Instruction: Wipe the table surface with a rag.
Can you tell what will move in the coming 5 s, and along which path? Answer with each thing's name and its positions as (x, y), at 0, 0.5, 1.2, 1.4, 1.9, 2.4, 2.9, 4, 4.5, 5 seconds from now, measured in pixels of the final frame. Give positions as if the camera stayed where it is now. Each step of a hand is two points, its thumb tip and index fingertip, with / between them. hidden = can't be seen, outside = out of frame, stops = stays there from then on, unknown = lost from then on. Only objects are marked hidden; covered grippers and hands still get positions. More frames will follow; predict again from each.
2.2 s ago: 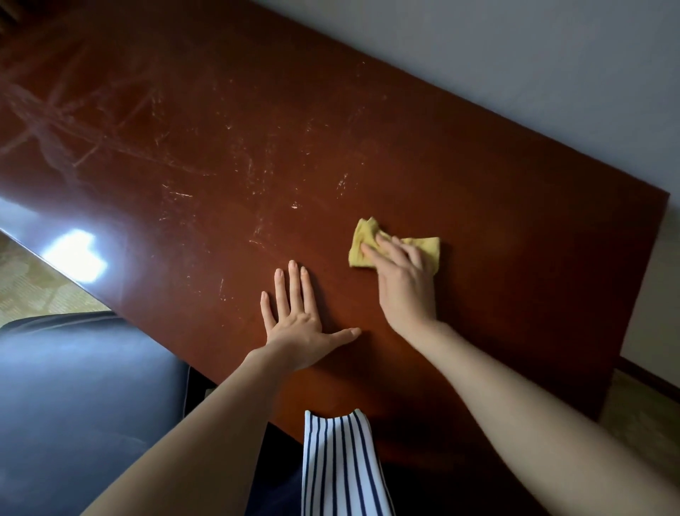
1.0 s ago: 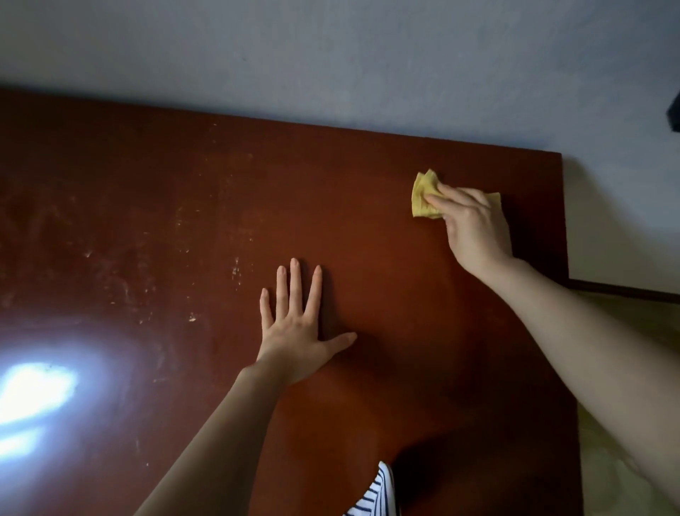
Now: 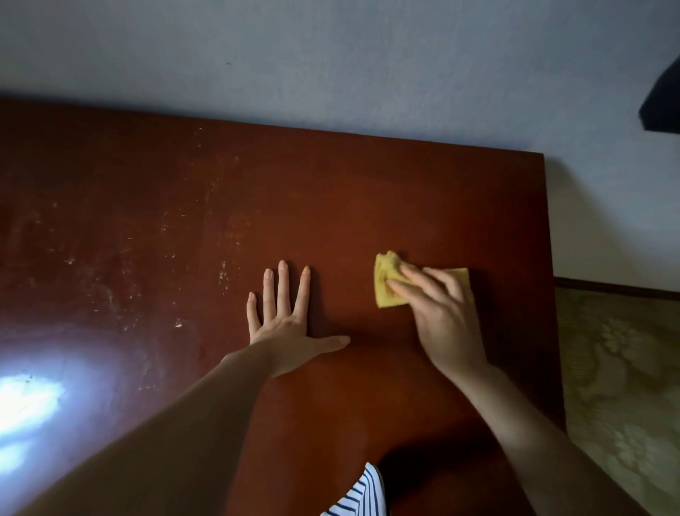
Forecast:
yellow rag: (407, 282) (407, 162) (306, 217) (345, 246) (402, 154) (350, 209) (400, 287) (405, 279) (337, 194) (243, 186)
right hand: (417, 296)/(395, 277) (410, 178)/(396, 156) (305, 239)/(288, 220) (348, 265)/(330, 246) (397, 167)/(391, 147) (347, 229)/(336, 207) (403, 300)/(384, 283) (402, 293)/(390, 273) (339, 213)/(326, 194) (240, 204)/(222, 187)

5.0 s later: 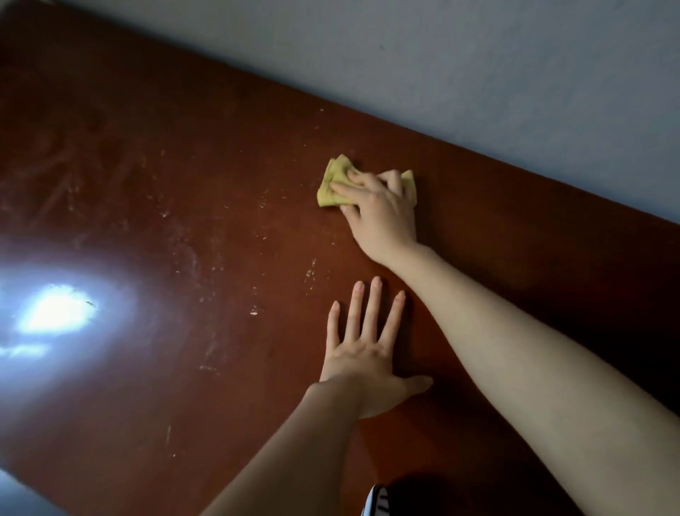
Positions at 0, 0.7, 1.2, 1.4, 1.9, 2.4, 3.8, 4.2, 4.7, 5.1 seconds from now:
yellow rag: (353, 184) (487, 199) (492, 201) (474, 255) (447, 393) (333, 483) (232, 445) (314, 372) (155, 425) outside
left hand: (429, 377)/(403, 288) (429, 374)/(401, 285) (431, 366)/(401, 281) (430, 376)/(401, 286) (393, 400)/(379, 329) (172, 498)/(173, 431) (100, 500)/(23, 465) outside/(16, 472) outside/(20, 466) outside/(27, 459)
right hand: (344, 202)/(330, 179) (479, 219)/(473, 192) (483, 222)/(478, 196) (468, 280)/(458, 250) (445, 419)/(426, 383) (334, 508)/(308, 479) (257, 465)/(207, 452) (344, 399)/(297, 371) (183, 444)/(129, 413) outside

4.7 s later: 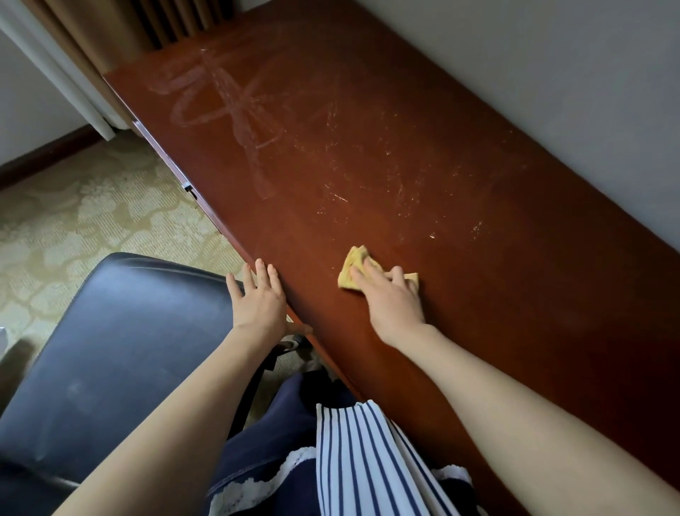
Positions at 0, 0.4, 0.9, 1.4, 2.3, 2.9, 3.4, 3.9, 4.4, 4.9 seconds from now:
yellow rag: (365, 271) (383, 347) (377, 251) (354, 315) (519, 264) (427, 257) (498, 288) (457, 202) (407, 251) (507, 278)
left hand: (313, 328)/(267, 261) (304, 326)/(270, 259) (310, 326)/(272, 258) (311, 316)/(267, 261) (425, 303)/(369, 236) (423, 305)/(368, 237) (425, 308)/(370, 238) (423, 306)/(369, 236) (419, 303)/(367, 237) (426, 266)/(389, 223)
right hand: (379, 290)/(351, 258) (408, 367)/(368, 359) (386, 269)/(364, 232) (341, 348)/(326, 314) (516, 263)/(522, 248) (421, 270)/(415, 252) (494, 300)/(496, 278) (456, 202)/(455, 191) (401, 260)/(394, 246) (502, 291)/(504, 269)

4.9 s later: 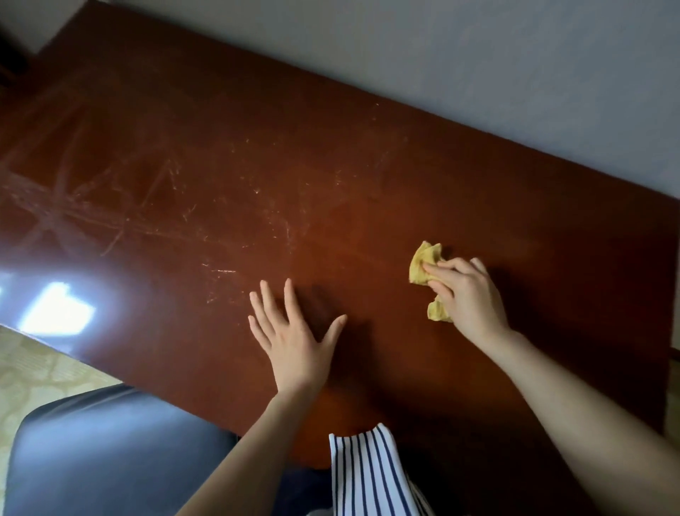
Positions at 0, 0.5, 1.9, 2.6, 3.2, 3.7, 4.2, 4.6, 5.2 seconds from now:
yellow rag: (431, 275) (452, 178) (508, 151) (410, 231) (383, 96) (358, 172) (417, 156) (373, 105) (362, 179)
left hand: (344, 311)/(286, 279) (365, 242)/(354, 217) stops
right hand: (432, 290)/(425, 266) (451, 181)/(451, 166) (503, 160)/(504, 145) (407, 239)/(392, 229) (378, 100)/(372, 85) (356, 184)/(343, 174) (417, 169)/(409, 152) (366, 113)/(359, 98) (359, 192)/(347, 180)

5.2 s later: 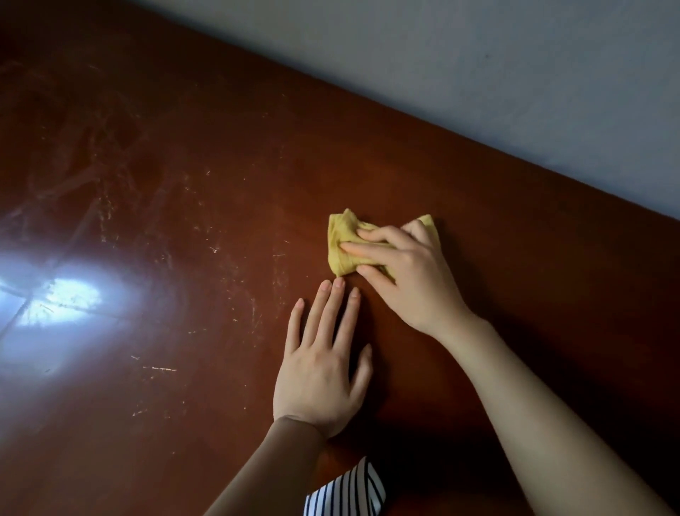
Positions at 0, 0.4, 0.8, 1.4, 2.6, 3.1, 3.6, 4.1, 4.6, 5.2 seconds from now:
yellow rag: (367, 241) (557, 261) (580, 191) (417, 231) (564, 278) (427, 365) (445, 160) (343, 200) (391, 323) outside
left hand: (367, 343)/(352, 289) (368, 343)/(354, 290) (369, 343)/(355, 291) (368, 341)/(354, 289) (370, 342)/(355, 287) (370, 342)/(355, 288) (369, 342)/(355, 289) (372, 343)/(362, 293) (349, 362)/(336, 352) outside/(236, 489)
right hand: (360, 262)/(345, 240) (543, 278)/(547, 252) (560, 195)/(573, 169) (407, 249)/(403, 223) (541, 292)/(544, 265) (416, 382)/(403, 356) (434, 170)/(433, 145) (333, 217)/(319, 194) (389, 347)/(374, 323) outside

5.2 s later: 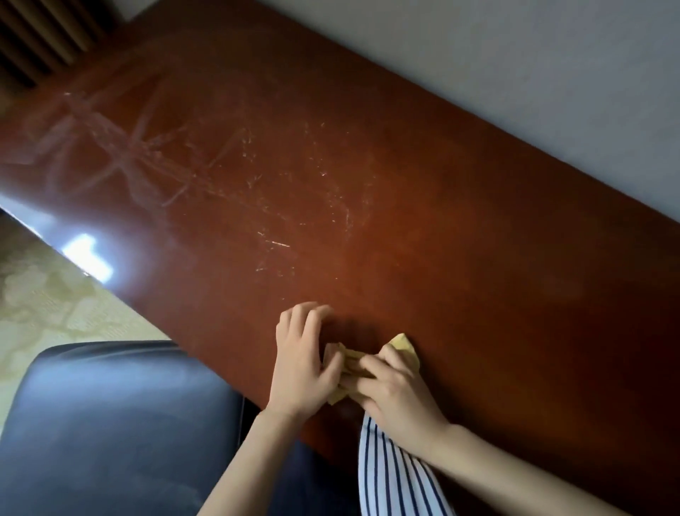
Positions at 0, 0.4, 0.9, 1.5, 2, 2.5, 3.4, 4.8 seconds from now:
yellow rag: (363, 366) (302, 387) (414, 455) (504, 456) (330, 366) (290, 288) (334, 303) (374, 282)
left hand: (336, 344)/(336, 312) (274, 387)/(232, 333) (296, 421)/(235, 336) (300, 424)/(244, 334) (281, 416)/(244, 330) (259, 390)/(246, 329) (270, 380)/(206, 287) (295, 324)/(254, 263)
right hand: (354, 389)/(346, 388) (290, 412)/(277, 390) (399, 471)/(410, 443) (491, 455)/(505, 430) (322, 389)/(298, 364) (289, 309)/(266, 279) (349, 326)/(318, 302) (392, 310)/(360, 277)

